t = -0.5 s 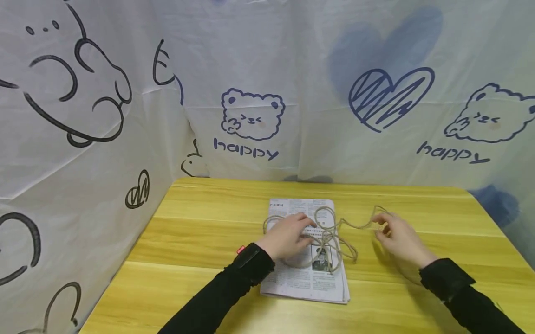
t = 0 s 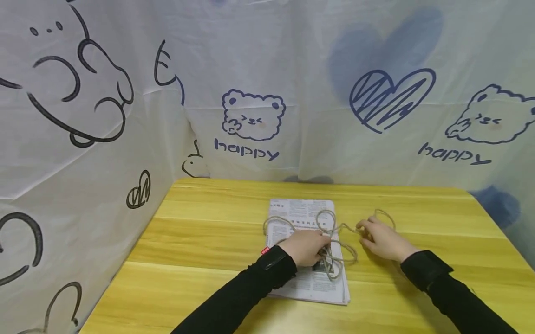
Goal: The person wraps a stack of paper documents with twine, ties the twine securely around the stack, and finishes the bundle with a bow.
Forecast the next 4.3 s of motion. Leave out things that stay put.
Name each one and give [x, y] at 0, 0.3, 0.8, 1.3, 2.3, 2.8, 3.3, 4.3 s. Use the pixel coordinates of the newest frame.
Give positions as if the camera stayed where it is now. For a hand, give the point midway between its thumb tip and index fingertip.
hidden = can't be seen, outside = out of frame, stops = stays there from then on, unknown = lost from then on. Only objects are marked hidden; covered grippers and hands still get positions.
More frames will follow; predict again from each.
stack of folded newspapers: [304, 248] [304, 248] [304, 248] [296, 245] [294, 245] [295, 246] [296, 246] [304, 250]
length of jute twine: [331, 240] [320, 241] [303, 233] [296, 229] [299, 230] [295, 239] [299, 234] [302, 242]
left hand: [320, 247] [301, 237] [242, 217] [207, 199] [268, 241] [254, 231] [264, 229] [243, 236]
right hand: [351, 231] [356, 236] [382, 233] [412, 233] [328, 242] [343, 248] [327, 245] [349, 255]

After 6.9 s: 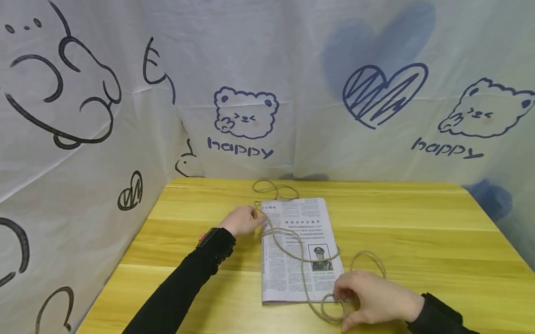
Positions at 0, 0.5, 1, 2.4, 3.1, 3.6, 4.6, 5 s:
length of jute twine: [300, 248] [301, 249] [301, 248] [293, 248] [291, 251] [294, 231] [296, 237] [300, 245]
left hand: [260, 219] [265, 217] [265, 214] [279, 214] [269, 261] [250, 239] [234, 244] [243, 230]
right hand: [333, 305] [328, 301] [322, 281] [309, 272] [296, 216] [318, 224] [344, 233] [360, 255]

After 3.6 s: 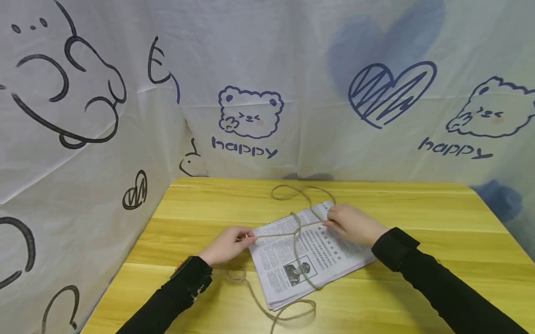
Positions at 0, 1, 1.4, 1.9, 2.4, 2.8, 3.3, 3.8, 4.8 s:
length of jute twine: [298, 232] [301, 238] [304, 246] stops
left hand: [254, 239] [238, 244] [247, 230] [230, 224] [216, 221] [191, 202] [252, 219] [268, 238] [263, 241]
right hand: [323, 224] [349, 234] [365, 256] [380, 253] [390, 250] [401, 237] [347, 239] [345, 254] [351, 251]

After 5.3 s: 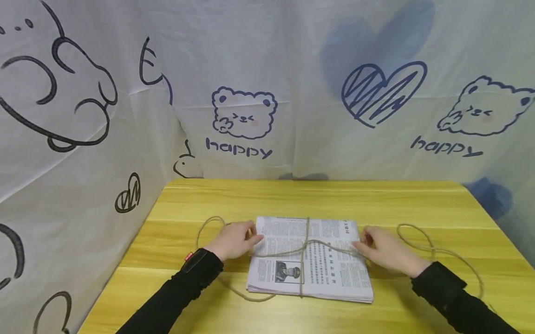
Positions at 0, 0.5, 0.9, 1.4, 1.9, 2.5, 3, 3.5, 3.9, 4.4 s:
stack of folded newspapers: [308, 257] [308, 258] [308, 258] [307, 253] [307, 235] [307, 234] [309, 212] [310, 252] stops
length of jute twine: [306, 244] [306, 245] [306, 245] [304, 242] [305, 227] [306, 227] [314, 209] [311, 251] stops
left hand: [258, 234] [261, 213] [269, 220] [263, 219] [260, 220] [258, 233] [252, 217] [250, 231] [242, 236] [224, 241]
right hand: [351, 241] [338, 220] [331, 226] [333, 225] [339, 209] [339, 207] [349, 203] [344, 255] [360, 236] [367, 246]

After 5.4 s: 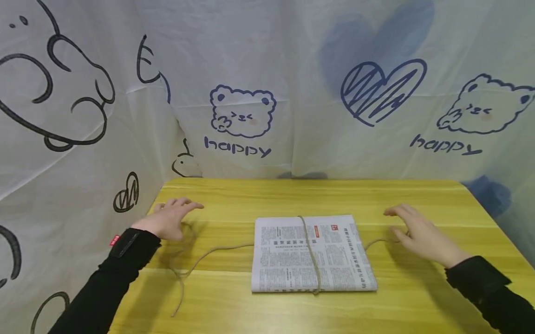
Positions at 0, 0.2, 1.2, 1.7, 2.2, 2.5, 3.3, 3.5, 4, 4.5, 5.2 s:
left hand: [197, 218] [229, 234] [255, 240] [254, 237] [254, 239] [246, 239] [224, 241] [197, 230] [165, 216] [152, 208] [161, 181]
right hand: [379, 220] [361, 235] [353, 245] [354, 248] [357, 250] [364, 249] [378, 243] [399, 234] [420, 221] [418, 217] [420, 209]

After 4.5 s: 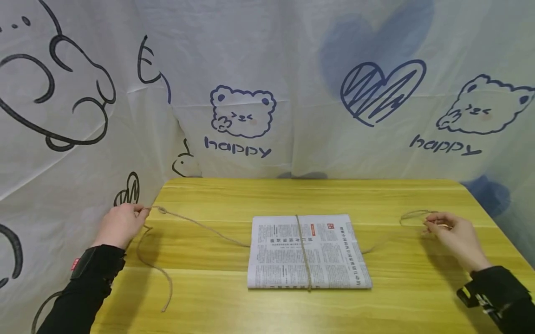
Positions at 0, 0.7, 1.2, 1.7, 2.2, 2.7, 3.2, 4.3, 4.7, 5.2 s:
length of jute twine: [304, 250] [304, 250] [304, 249] [310, 239] [306, 240] [313, 236] [312, 241] [305, 237] stops
left hand: [152, 208] [161, 181] [263, 162] [348, 191] [313, 222] [335, 224] [330, 210] [257, 197] [280, 205] [283, 209]
right hand: [417, 217] [419, 209] [429, 211] [425, 210] [421, 209] [426, 210] [420, 207] [303, 200] [339, 203] [330, 212]

